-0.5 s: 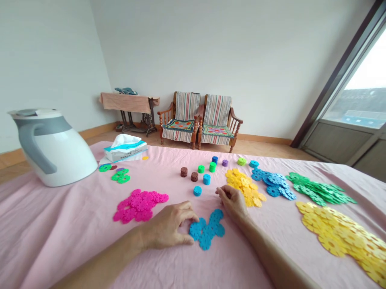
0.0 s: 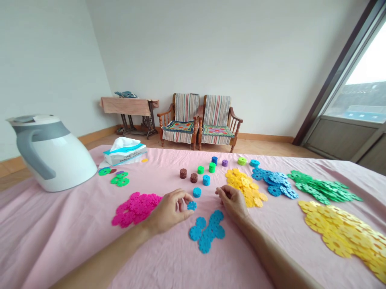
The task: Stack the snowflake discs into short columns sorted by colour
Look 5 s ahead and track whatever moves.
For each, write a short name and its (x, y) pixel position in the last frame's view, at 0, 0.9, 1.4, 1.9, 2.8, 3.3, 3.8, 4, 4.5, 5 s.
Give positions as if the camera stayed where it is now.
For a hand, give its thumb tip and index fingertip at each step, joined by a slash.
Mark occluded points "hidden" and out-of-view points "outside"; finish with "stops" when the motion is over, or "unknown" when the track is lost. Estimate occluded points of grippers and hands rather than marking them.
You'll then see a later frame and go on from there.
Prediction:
light blue snowflake disc: (192, 206) (198, 189) (197, 189) (197, 189) hidden hidden hidden hidden hidden hidden
light blue snowflake disc: (195, 233) (195, 233) (195, 233) (195, 233) (198, 189) (198, 188) (198, 188) (198, 188) hidden hidden
light blue snowflake disc: (201, 223) (201, 223) (201, 223) (201, 223) (201, 223) (201, 223) (201, 223) (202, 222) (198, 199) (198, 187)
left hand: (193, 211)/(193, 203) (200, 194)/(200, 186) (194, 246)/(202, 227) (191, 242)/(198, 231) (199, 193)/(201, 189) (199, 191)/(201, 186) (201, 232)/(206, 227) (201, 228)/(201, 228) (197, 203)/(202, 200) (199, 190)/(205, 187)

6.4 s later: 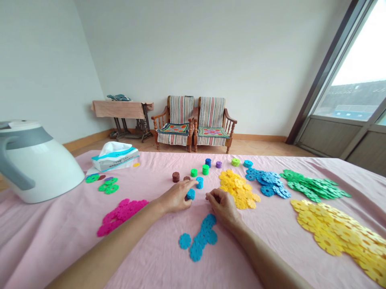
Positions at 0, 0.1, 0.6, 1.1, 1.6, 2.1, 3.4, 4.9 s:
left hand: (190, 200)/(201, 187) (191, 199)/(201, 188) (192, 194)/(198, 183) (191, 186)/(195, 178) (200, 185)/(209, 175) (199, 187)/(202, 183) (183, 202)/(183, 181) (184, 205)/(185, 180)
right hand: (208, 194)/(208, 202) (208, 194)/(208, 202) (208, 194)/(208, 201) (208, 194)/(208, 202) (209, 194)/(208, 201) (208, 194)/(207, 201) (211, 190)/(207, 177) (205, 196)/(195, 194)

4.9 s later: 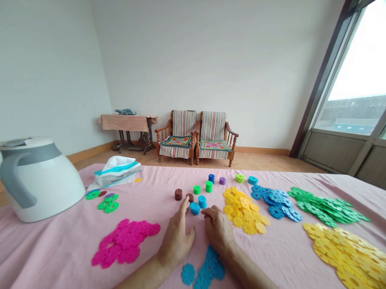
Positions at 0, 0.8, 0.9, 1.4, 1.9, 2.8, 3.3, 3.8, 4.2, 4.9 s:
light blue snowflake disc: (188, 274) (188, 274) (188, 274) (188, 274) (188, 274) (188, 274) (188, 274) (188, 272) (187, 272) (192, 203)
left hand: (188, 227)/(190, 198) (188, 228)/(189, 197) (188, 228)/(189, 197) (188, 227)/(188, 197) (200, 200)/(204, 191) (205, 205)/(204, 203) (203, 233)/(203, 232) (188, 283)/(197, 276) (185, 284)/(192, 273) (194, 207)/(195, 201)
right hand: (210, 217)/(200, 214) (209, 217)/(199, 213) (208, 217)/(198, 213) (212, 217)/(203, 211) (217, 212)/(209, 206) (220, 209)/(213, 203) (220, 208)/(213, 202) (219, 211)/(211, 203) (218, 213)/(209, 203) (218, 209)/(212, 203)

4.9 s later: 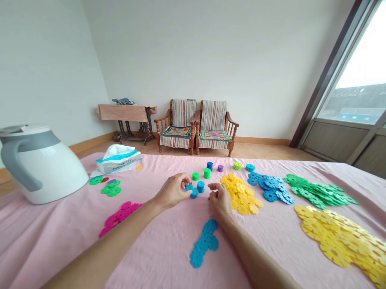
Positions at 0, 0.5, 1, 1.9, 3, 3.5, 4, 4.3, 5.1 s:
light blue snowflake disc: hidden hidden hidden hidden (202, 231) (191, 184) (194, 188) stops
left hand: (190, 192)/(192, 186) (194, 193)/(196, 190) (193, 198)/(191, 193) (197, 201)/(194, 203) (200, 236)/(202, 230) (191, 189)/(192, 184) (193, 192)/(196, 189) (193, 193)/(196, 188) (187, 240)/(195, 234)
right hand: (214, 194)/(208, 188) (214, 194)/(208, 188) (208, 195)/(199, 194) (219, 190)/(211, 188) (221, 189)/(213, 187) (220, 189)/(213, 187) stops

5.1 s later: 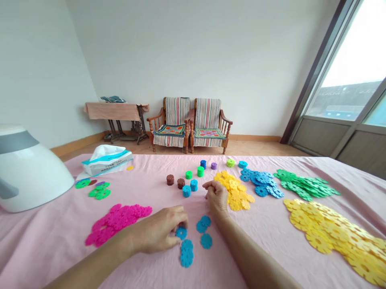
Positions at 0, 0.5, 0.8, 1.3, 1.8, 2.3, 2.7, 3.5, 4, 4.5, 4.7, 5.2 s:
light blue snowflake disc: (181, 233) (178, 219) (180, 186) (186, 187) (186, 188) (186, 188) (186, 188) hidden hidden hidden hidden hidden
light blue snowflake disc: (206, 221) (206, 221) (206, 221) (206, 221) (206, 221) (206, 221) (204, 221) (186, 187) stops
left hand: (179, 241)/(187, 234) (175, 225)/(181, 218) (178, 191)/(183, 186) (186, 191)/(189, 188) (187, 192)/(190, 188) (205, 233)/(206, 221) (204, 224)/(206, 219) (185, 191)/(189, 188) (176, 193)/(179, 194) (176, 195)/(181, 196) stops
right hand: (212, 188)/(203, 188) (211, 189)/(203, 188) (210, 189)/(202, 188) (210, 189)/(202, 188) (210, 189)/(203, 188) (219, 185)/(213, 182) (220, 185)/(215, 182) (218, 185)/(212, 183) (204, 192)/(195, 192) (200, 196)/(191, 196) stops

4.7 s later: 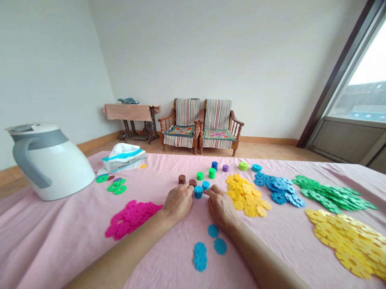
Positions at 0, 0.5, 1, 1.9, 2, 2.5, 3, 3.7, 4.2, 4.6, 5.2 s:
light blue snowflake disc: (213, 230) (213, 230) (213, 230) (213, 230) (213, 230) (211, 227) (204, 181) (207, 183) (207, 183) (207, 183) hidden
light blue snowflake disc: (220, 246) (220, 246) (220, 246) (220, 246) (220, 246) (220, 246) (220, 246) (220, 246) (221, 243) (219, 245) (205, 181)
left hand: (189, 195)/(193, 196) (189, 195)/(194, 197) (188, 195)/(194, 195) (209, 219)/(212, 215) (215, 244)/(221, 229) (210, 233)/(216, 228) (203, 183)/(208, 180) (208, 184)/(213, 178) (224, 260)/(225, 248) (218, 255)/(223, 242) (204, 184)/(208, 180)
right hand: (212, 198)/(203, 196) (212, 198)/(202, 195) (212, 197)/(203, 194) (231, 185)/(224, 183) (235, 184)/(228, 182) (234, 186)/(226, 184) stops

